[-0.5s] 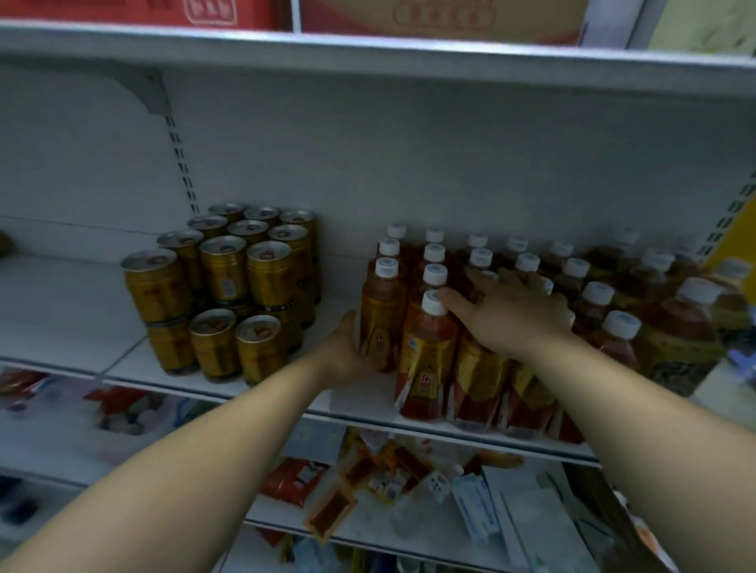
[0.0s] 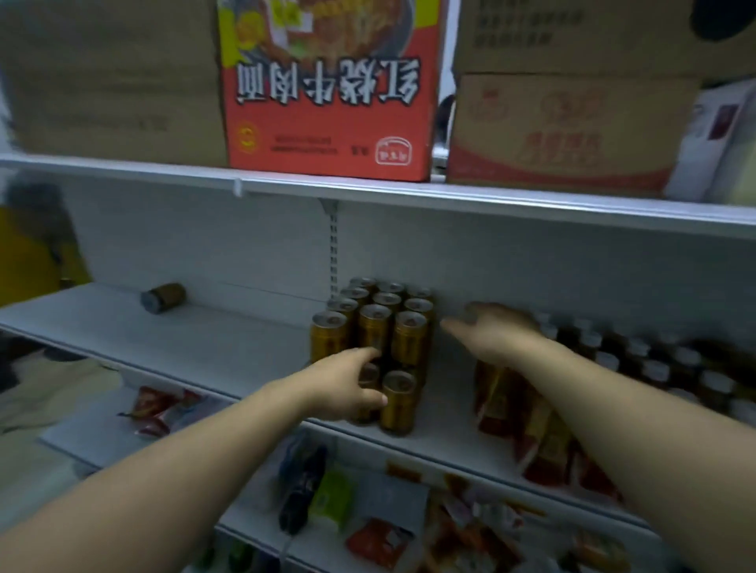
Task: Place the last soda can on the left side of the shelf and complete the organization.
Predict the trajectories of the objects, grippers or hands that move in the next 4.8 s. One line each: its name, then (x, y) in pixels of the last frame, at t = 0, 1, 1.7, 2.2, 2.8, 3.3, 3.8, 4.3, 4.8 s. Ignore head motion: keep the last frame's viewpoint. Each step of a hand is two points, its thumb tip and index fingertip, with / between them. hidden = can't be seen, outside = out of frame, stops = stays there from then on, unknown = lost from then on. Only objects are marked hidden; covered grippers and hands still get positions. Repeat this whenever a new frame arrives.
gold soda can: (163, 298) (163, 298) (171, 297) (164, 325) (246, 375) (351, 367) (364, 346) stops
left hand: (389, 392)/(379, 341) (108, 333)/(107, 315) (104, 323)/(117, 313) (117, 340)/(138, 332) (240, 389)/(265, 371) (323, 364)/(330, 324) (337, 375)/(332, 334) (325, 304)/(326, 299) (331, 263)/(344, 277)
right hand: (439, 317)/(457, 313) (156, 298)/(192, 292) (152, 285)/(187, 294) (142, 326)/(184, 318) (217, 353)/(287, 376) (337, 361)/(378, 350) (348, 355)/(379, 326) (358, 330)/(402, 301) (388, 287)/(401, 293)

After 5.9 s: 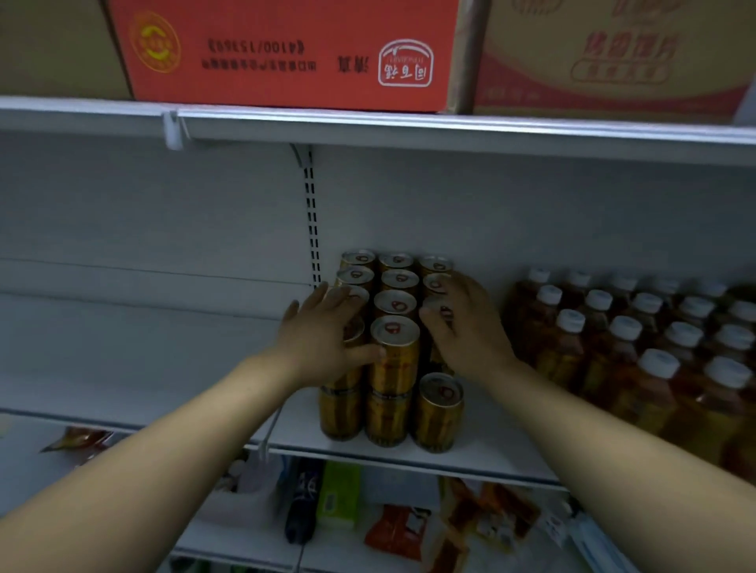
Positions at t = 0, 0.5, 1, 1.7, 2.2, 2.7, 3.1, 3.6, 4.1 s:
left hand: (386, 346)/(363, 284) (397, 360)/(381, 299) (545, 346)/(534, 287) (621, 315)/(582, 284) (605, 331)/(546, 307) (677, 431)/(615, 348) outside outside outside
right hand: (420, 305)/(436, 276) (428, 355)/(443, 303) (603, 293)/(618, 282) (639, 306)/(618, 282) (671, 318)/(634, 294) (748, 349)/(721, 349) outside outside outside

